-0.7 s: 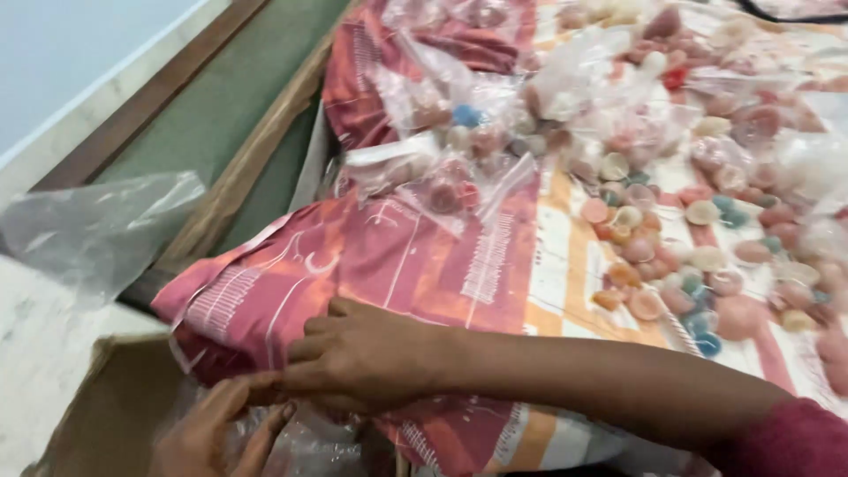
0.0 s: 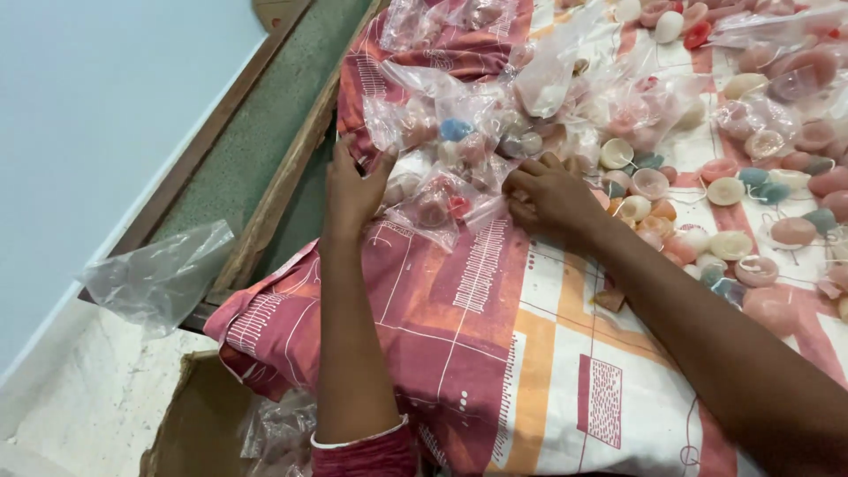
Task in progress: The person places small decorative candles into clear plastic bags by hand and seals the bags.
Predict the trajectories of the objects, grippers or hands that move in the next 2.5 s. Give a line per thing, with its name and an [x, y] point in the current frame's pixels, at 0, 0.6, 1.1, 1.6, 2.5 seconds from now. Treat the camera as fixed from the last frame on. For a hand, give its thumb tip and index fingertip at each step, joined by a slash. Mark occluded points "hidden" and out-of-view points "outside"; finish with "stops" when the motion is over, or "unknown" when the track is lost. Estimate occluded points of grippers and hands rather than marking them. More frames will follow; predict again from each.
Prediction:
clear zip bag of pink candles: [453, 212] [607, 202] [655, 258] [631, 257] [609, 250]
clear candle bag with white strip: [413, 188] [517, 224] stops
left hand: [399, 154]/[364, 136] [581, 185]/[578, 159] [608, 205]/[617, 182] [595, 220]/[604, 203] [575, 205]/[579, 190]
right hand: [515, 202]/[511, 192] [653, 144]/[647, 162] [670, 173]/[647, 175] [643, 193]/[636, 182] [639, 201]/[629, 188]

